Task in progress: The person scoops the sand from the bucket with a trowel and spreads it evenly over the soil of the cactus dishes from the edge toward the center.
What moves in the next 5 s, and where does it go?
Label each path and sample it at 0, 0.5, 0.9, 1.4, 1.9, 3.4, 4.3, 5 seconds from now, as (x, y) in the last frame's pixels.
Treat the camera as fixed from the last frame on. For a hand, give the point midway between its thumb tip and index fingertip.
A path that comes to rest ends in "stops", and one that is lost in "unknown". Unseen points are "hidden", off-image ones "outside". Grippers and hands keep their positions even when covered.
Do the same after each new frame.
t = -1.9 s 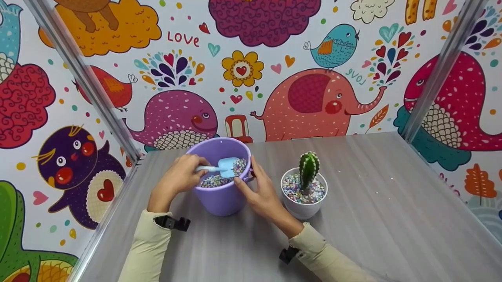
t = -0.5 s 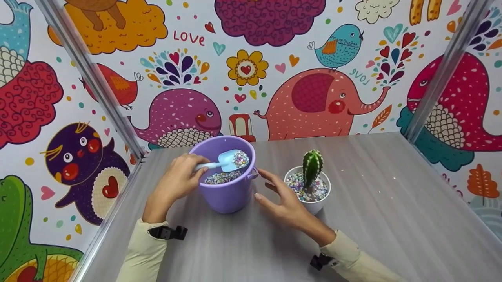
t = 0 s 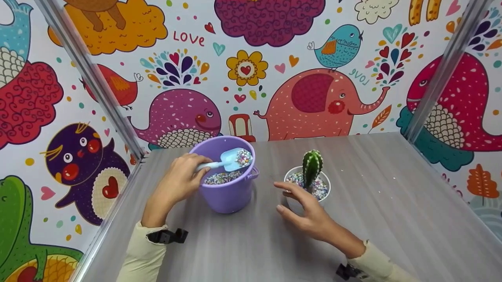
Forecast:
light blue plastic trowel: (227, 161) (239, 164) (253, 168) (263, 171) (275, 180) (283, 191) (273, 182) (270, 182)
left hand: (211, 170) (221, 173) (235, 177) (245, 179) (258, 186) (271, 196) (259, 185) (255, 183)
right hand: (276, 199) (308, 197) (322, 189) (319, 181) (316, 188) (310, 193) stops

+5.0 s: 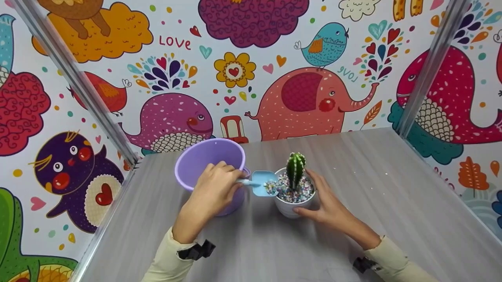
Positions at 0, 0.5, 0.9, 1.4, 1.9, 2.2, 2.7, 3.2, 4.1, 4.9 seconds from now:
light blue plastic trowel: (260, 183) (258, 179) (261, 179) (266, 187) (267, 190) (268, 190) (271, 191) (275, 193) (271, 191) (261, 180)
left hand: (244, 185) (242, 182) (245, 181) (251, 190) (254, 193) (254, 194) (257, 195) (262, 197) (257, 194) (247, 181)

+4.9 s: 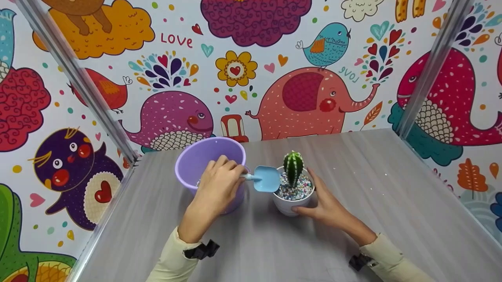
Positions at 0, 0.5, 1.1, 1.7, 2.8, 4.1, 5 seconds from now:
light blue plastic trowel: (261, 179) (257, 171) (242, 158) (227, 157) (214, 169) (209, 180) (213, 182)
left hand: (247, 180) (242, 173) (222, 166) (207, 168) (196, 172) (196, 177) (203, 184)
right hand: (300, 191) (300, 191) (301, 190) (302, 177) (237, 178) (235, 166) (236, 166)

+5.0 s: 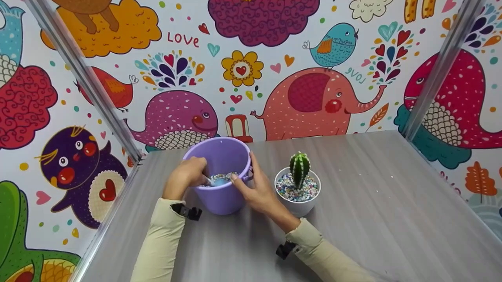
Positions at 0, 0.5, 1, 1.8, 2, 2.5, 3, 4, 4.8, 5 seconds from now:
light blue plastic trowel: (218, 182) (225, 175) (224, 168) (222, 164) (222, 162) (221, 160) (228, 161) (247, 171) (260, 188) (260, 188)
left hand: (208, 184) (211, 180) (210, 174) (207, 172) (206, 171) (204, 170) (211, 169) (229, 180) (244, 193) (245, 192)
right hand: (241, 166) (242, 166) (241, 166) (244, 168) (245, 171) (254, 188) (275, 202) (311, 184) (306, 190) (306, 191)

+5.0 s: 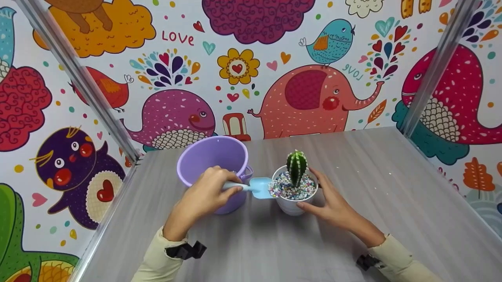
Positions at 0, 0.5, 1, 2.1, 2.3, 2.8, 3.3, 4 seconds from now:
light blue plastic trowel: (257, 187) (259, 185) (258, 180) (264, 169) (268, 168) (270, 168) (268, 166) (251, 153)
left hand: (242, 191) (245, 187) (244, 184) (251, 174) (255, 172) (258, 172) (254, 171) (234, 164)

